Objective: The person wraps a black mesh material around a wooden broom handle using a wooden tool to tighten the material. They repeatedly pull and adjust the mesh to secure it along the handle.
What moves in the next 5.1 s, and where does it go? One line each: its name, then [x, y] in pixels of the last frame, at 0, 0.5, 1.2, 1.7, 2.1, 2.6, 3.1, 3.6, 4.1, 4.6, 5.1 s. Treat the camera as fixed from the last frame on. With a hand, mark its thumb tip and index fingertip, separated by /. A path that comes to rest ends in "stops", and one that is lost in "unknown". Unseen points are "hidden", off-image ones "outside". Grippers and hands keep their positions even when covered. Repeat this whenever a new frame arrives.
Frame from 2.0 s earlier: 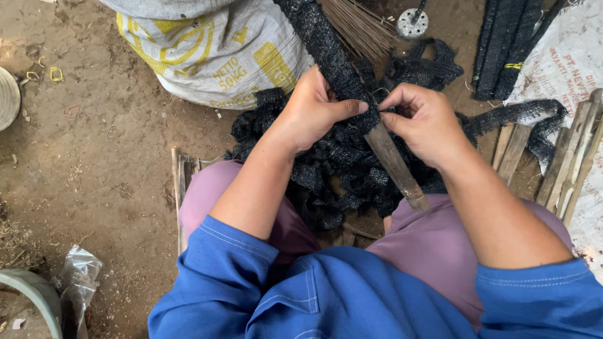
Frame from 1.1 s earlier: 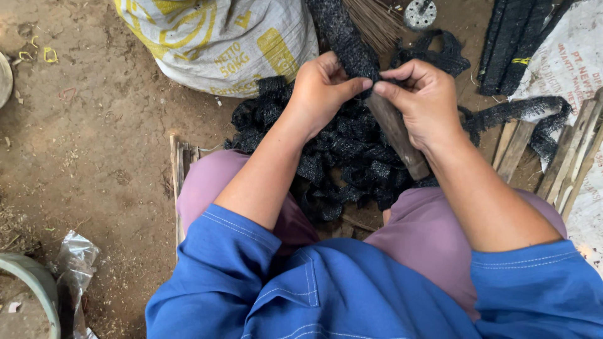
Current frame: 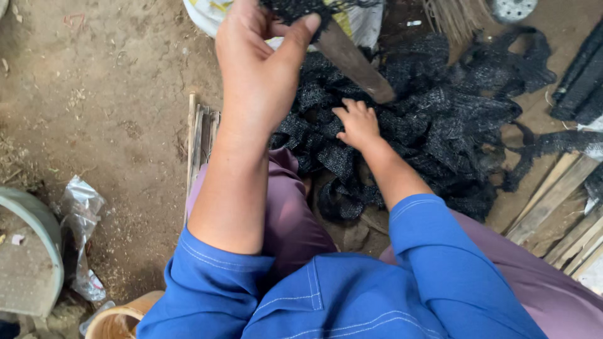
wooden stick wrapped in black mesh: [318, 26] [317, 15] [369, 60] [414, 93] [441, 114] [436, 97] [411, 72] [425, 58] [389, 30] [353, 36] [338, 36]
black mesh strip: hidden [401, 83] [601, 153] outside [559, 88] [575, 109] outside outside [572, 125] [506, 106] [555, 92]
left hand: [315, 11]/outside [314, 2]/outside [352, 16]/[335, 36] [414, 84]/[415, 56] [442, 139]/[453, 120] [434, 127]/[447, 111] [419, 94]/[423, 60] [429, 82]/[431, 51] [419, 52]/[406, 33] [446, 80]/[433, 72] [450, 94]/[437, 92]
right hand: [341, 133]/[337, 109] [393, 87]/[389, 80] outside outside outside [597, 110]/outside outside outside [576, 120]/[532, 120] [515, 119]/[480, 102] [558, 101]/[540, 101]

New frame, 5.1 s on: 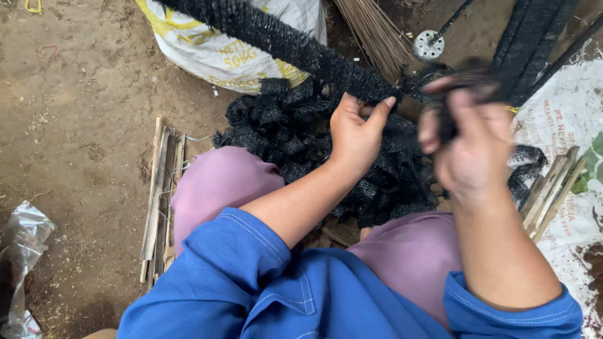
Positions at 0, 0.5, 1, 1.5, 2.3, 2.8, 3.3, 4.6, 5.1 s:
wooden stick wrapped in black mesh: [297, 49] [274, 53] [264, 69] [296, 64] [335, 69] [299, 72] [316, 70] [296, 61] [295, 65]
black mesh strip: [457, 89] [392, 90] [392, 101] [385, 102] [382, 111] [403, 105] [405, 109] [412, 106] [406, 98]
left hand: [390, 101]/[380, 99] [380, 100]/[377, 93] [385, 97]/[384, 104] [379, 84]/[377, 90] [382, 75]/[380, 90] [395, 89]/[391, 84] [398, 96]/[393, 89] [399, 101]/[399, 115] [391, 96]/[388, 91]
right hand: [459, 96]/[449, 98] [396, 96]/[384, 114] [391, 91]/[379, 113] [382, 115]/[377, 131] [369, 144]/[369, 146] [399, 113]/[393, 127] [396, 122]/[399, 140] [415, 103]/[436, 95] [397, 109]/[422, 102]

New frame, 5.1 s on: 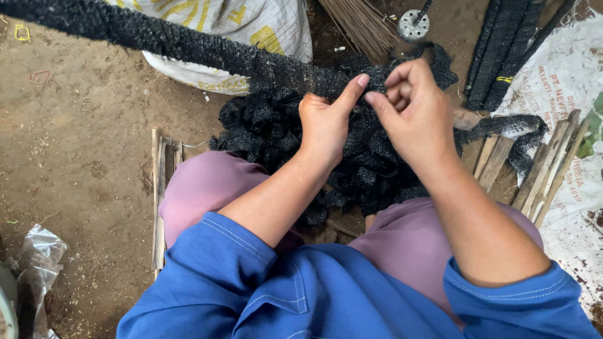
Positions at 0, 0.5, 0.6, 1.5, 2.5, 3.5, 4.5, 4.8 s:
wooden stick wrapped in black mesh: [259, 63] [258, 63] [258, 63] [254, 70] [254, 67] [277, 66] [319, 50] [317, 49]
black mesh strip: [377, 83] [374, 92] [374, 92] [399, 66] [385, 89] [394, 89] [359, 105] [360, 109]
left hand: [361, 82]/[359, 77] [361, 81]/[361, 76] [361, 81]/[362, 76] [368, 88]/[369, 84] [370, 92]/[373, 87] [378, 98]/[377, 88] [343, 56]/[345, 54] [337, 55]/[339, 55]
right hand: [369, 95]/[393, 84] [366, 102]/[372, 73] [367, 101]/[372, 72] [408, 78]/[423, 68] [384, 94]/[382, 83] [389, 96]/[394, 75] [349, 133]/[343, 128] [358, 148]/[356, 141]

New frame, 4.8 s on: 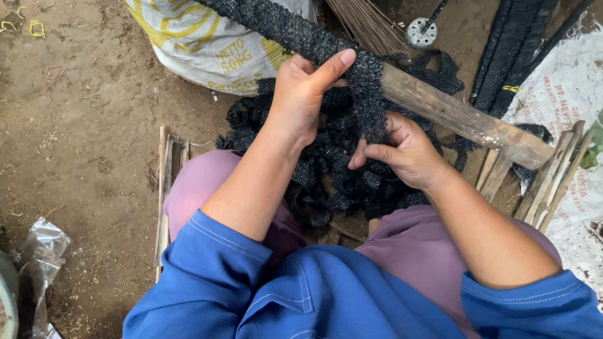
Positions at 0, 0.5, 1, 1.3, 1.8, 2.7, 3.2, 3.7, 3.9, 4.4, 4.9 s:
wooden stick wrapped in black mesh: [330, 51] [348, 73] [341, 98] [351, 111] [349, 106] [332, 60] [318, 65] [265, 30] [248, 24] [251, 27] [319, 57]
black mesh strip: [370, 111] [373, 110] [390, 116] [391, 118] [400, 117] [370, 123] [375, 110] [363, 104] [357, 104] [339, 104] [367, 117]
left hand: [350, 57]/[352, 57] [352, 72]/[339, 81] [344, 91]/[327, 92] [354, 104]/[354, 102] [357, 106]/[349, 109] [365, 90]/[359, 88] [370, 102]/[345, 79] [323, 55]/[289, 43] [315, 46]/[276, 26] [313, 46]/[280, 26] [374, 88]/[348, 61]
right hand: [367, 150]/[365, 143] [382, 123]/[392, 110] [416, 124]/[405, 106] [400, 103]/[401, 105] [424, 109]/[433, 106] [357, 151]/[361, 144] [369, 133]/[363, 119] [395, 129]/[398, 125] [399, 135]/[394, 131] [375, 179]/[366, 156] [361, 132]/[355, 135]

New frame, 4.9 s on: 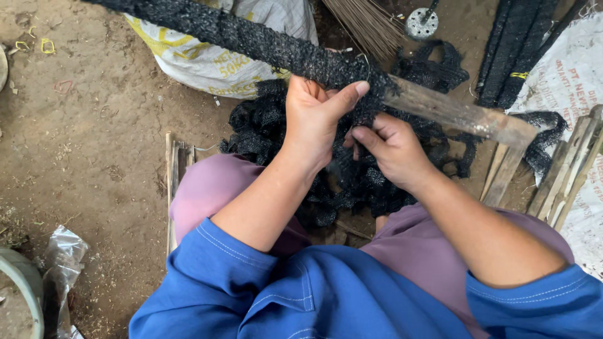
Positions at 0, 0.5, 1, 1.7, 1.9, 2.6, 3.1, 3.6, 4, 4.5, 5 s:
wooden stick wrapped in black mesh: [306, 59] [332, 81] [339, 95] [319, 81] [319, 74] [286, 64] [302, 78] [351, 87] [369, 116] [357, 107] [343, 85]
black mesh strip: [363, 115] [397, 104] [401, 117] [426, 113] [418, 121] [349, 129] [360, 121] [404, 88] [388, 123] [383, 127] [382, 112]
left hand: [364, 87]/[337, 61] [345, 98]/[336, 69] [353, 116]/[347, 83] [335, 101]/[318, 66] [334, 90]/[314, 60] [336, 75]/[318, 64] [336, 82]/[340, 83] [348, 70]/[351, 65] [372, 105]/[361, 84] [361, 106]/[359, 83] [360, 96]/[342, 63]
right hand: [357, 131]/[352, 134] [410, 97]/[406, 89] [427, 119]/[429, 93] [470, 104]/[492, 104] [455, 150]/[475, 146] [352, 180]/[347, 162] [373, 116]/[375, 114] [420, 82]/[403, 78] [385, 117]/[355, 116] [379, 133]/[381, 132] [380, 130]/[394, 123]

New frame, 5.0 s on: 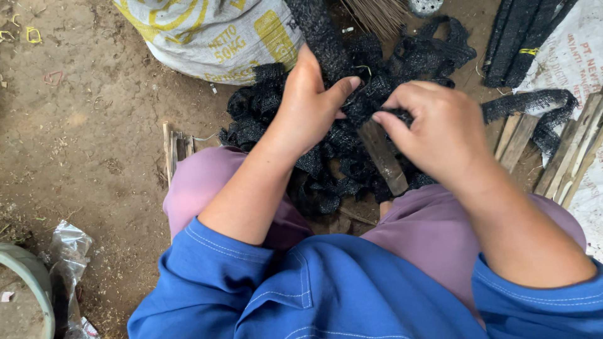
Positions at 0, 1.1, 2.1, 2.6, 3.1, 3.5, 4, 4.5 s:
wooden stick wrapped in black mesh: [337, 71] [316, 52] [234, 5] [270, 34] [327, 73] [328, 85] [330, 93] [326, 91]
black mesh strip: [379, 99] [364, 93] [466, 23] [358, 90] [371, 137] [399, 103] [407, 126] [402, 122]
left hand: [356, 82]/[335, 47] [350, 69]/[324, 53] outside [316, 47]/[300, 32] [371, 98]/[356, 82] [360, 107]/[356, 74] [356, 120]/[352, 77] [350, 116]/[342, 71]
right hand: [377, 118]/[391, 111] [374, 123]/[375, 102] [514, 94]/[529, 55] [421, 130]/[439, 82] [362, 128]/[357, 134] [433, 99]/[426, 88] [432, 123]/[427, 93] [439, 127]/[446, 119]

